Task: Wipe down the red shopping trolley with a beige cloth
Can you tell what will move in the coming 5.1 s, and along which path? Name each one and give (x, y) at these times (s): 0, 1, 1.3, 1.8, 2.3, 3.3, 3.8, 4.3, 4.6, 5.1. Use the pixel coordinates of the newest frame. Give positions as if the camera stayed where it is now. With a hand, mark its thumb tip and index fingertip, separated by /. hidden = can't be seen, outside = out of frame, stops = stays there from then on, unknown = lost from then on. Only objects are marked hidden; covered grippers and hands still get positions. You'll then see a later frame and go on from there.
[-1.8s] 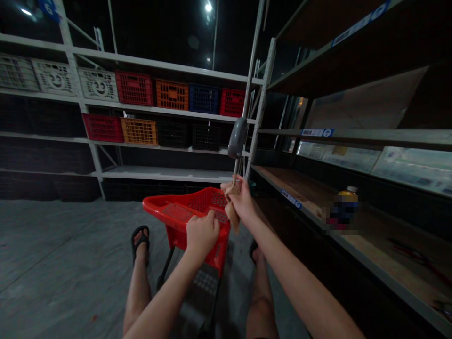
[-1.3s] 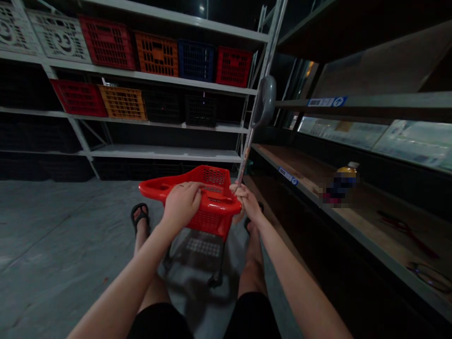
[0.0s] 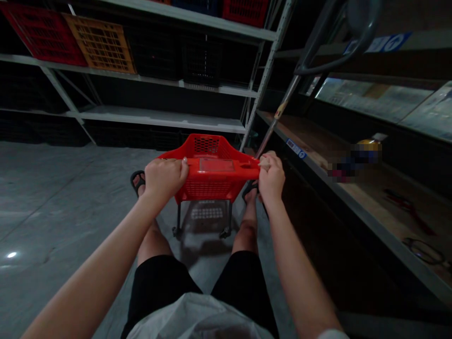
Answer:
red shopping trolley: (206, 177) (209, 175) (213, 170) (210, 172) (213, 170) (200, 176) (201, 173) (198, 171) stops
beige cloth: (263, 165) (265, 177) (268, 164) (230, 178) (262, 153) (249, 196) (205, 191) (258, 184) (188, 181) (245, 185)
left hand: (183, 160)/(178, 171) (199, 166)/(194, 176) (212, 167)/(206, 176) (220, 190)/(216, 195) (238, 181)/(236, 190) (259, 196)/(247, 164) (194, 183)/(204, 175) (251, 188)/(251, 173) (180, 179)/(186, 174) (241, 184)/(236, 170)
right hand: (262, 166)/(258, 157) (265, 163)/(259, 166) (271, 156)/(267, 158) (231, 177)/(221, 168) (272, 154)/(266, 155) (240, 215)/(242, 170) (252, 180)/(237, 175) unknown

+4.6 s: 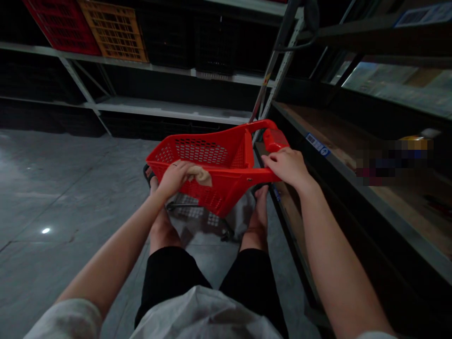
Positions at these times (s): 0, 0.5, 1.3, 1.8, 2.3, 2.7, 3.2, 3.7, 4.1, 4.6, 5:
red shopping trolley: (210, 165) (210, 165) (214, 159) (216, 158) (217, 161) (217, 160) (220, 156) (220, 162) (218, 161) (225, 163) (226, 163)
beige cloth: (200, 175) (262, 182) (249, 169) (252, 170) (230, 211) (240, 194) (232, 163) (222, 195) (221, 180) (167, 169) (220, 173)
left hand: (192, 173)/(198, 168) (257, 181)/(253, 166) (251, 182)/(254, 177) (247, 184)/(252, 177) (235, 209)/(235, 208) (237, 200)/(241, 198) (228, 167)/(229, 162) (217, 196)/(221, 197) (224, 180)/(222, 172) (171, 170)/(171, 163) (221, 177)/(227, 163)
right hand: (263, 154)/(268, 166) (267, 154)/(269, 167) (260, 148)/(264, 159) (261, 147)/(265, 156) (252, 150)/(257, 158) (248, 152)/(251, 160) (250, 155)/(251, 162) (247, 159)/(248, 163) (216, 154)/(218, 166) (237, 159)/(240, 171) (241, 160)/(247, 173)

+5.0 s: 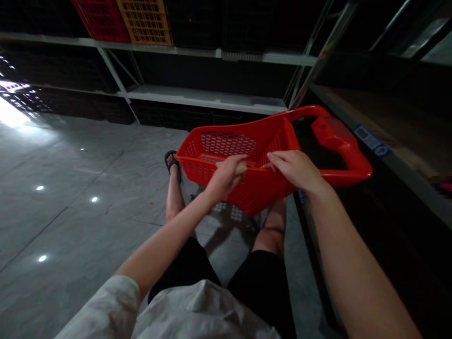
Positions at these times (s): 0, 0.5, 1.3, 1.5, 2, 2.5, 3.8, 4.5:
beige cloth: (239, 169) (221, 169) (228, 189) (214, 180) (214, 189) (199, 170) (222, 157) (275, 189)
left hand: (239, 173)/(248, 158) (217, 171)/(220, 162) (229, 198)/(233, 195) (208, 185)/(211, 177) (212, 199)/(217, 191) (197, 180)/(201, 169) (213, 169)/(218, 158) (219, 169)/(213, 175)
right hand: (266, 156)/(271, 171) (286, 159)/(292, 166) (279, 162)/(286, 168) (281, 164)/(289, 168) (274, 164)/(282, 168) (272, 161)/(278, 167) (231, 180)/(230, 171) (271, 192)/(271, 184)

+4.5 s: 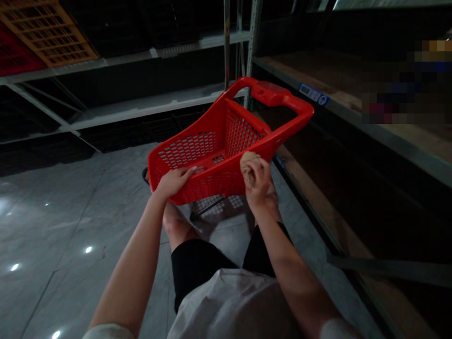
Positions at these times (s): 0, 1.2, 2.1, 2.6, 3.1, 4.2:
red shopping trolley: (219, 153) (216, 161) (215, 160) (216, 155) (215, 158) (213, 159)
beige cloth: (249, 166) (258, 171) (262, 180) hidden hidden (256, 148)
left hand: (194, 168)/(192, 176) (209, 183)/(195, 196) (208, 181)/(196, 197) (216, 175)/(210, 191) (221, 174)/(216, 191) (214, 191)/(218, 200)
right hand: (246, 170)/(244, 164) (255, 173)/(260, 168) (261, 183)/(265, 180) unknown

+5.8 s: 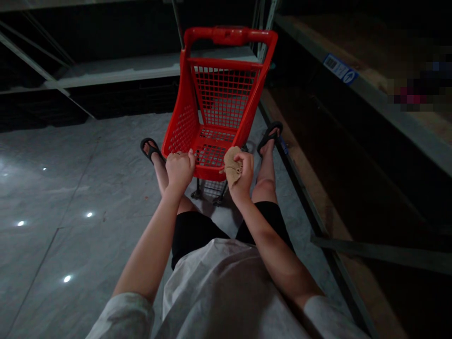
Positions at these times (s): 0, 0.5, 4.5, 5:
red shopping trolley: (214, 127) (215, 124) (190, 126) (188, 123)
beige cloth: (232, 165) (244, 180) hidden hidden
left hand: (191, 153)/(188, 161) (213, 158)/(206, 167) (212, 153)/(204, 154) (228, 146)/(218, 149)
right hand: (228, 166)/(232, 163) (240, 174)/(244, 175) unknown

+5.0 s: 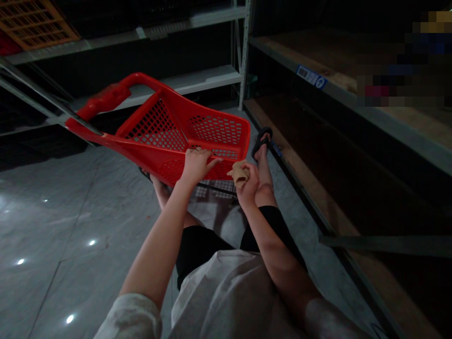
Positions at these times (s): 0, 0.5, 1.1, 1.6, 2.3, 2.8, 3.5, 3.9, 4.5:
red shopping trolley: (180, 141) (185, 144) (195, 146) (197, 148) (199, 154) (198, 157) (199, 155) (197, 158) (198, 152)
beige cloth: hidden (248, 170) (245, 163) (238, 170) (217, 173) (223, 194) (216, 200) (197, 170) (203, 199)
left hand: (220, 157)/(211, 161) (235, 157)/(225, 159) (206, 157)/(200, 159) (212, 158)/(205, 160) (181, 164)/(179, 164) (183, 164)/(181, 164) (186, 167)/(190, 161) (137, 165)/(125, 149) (124, 144)/(122, 141)

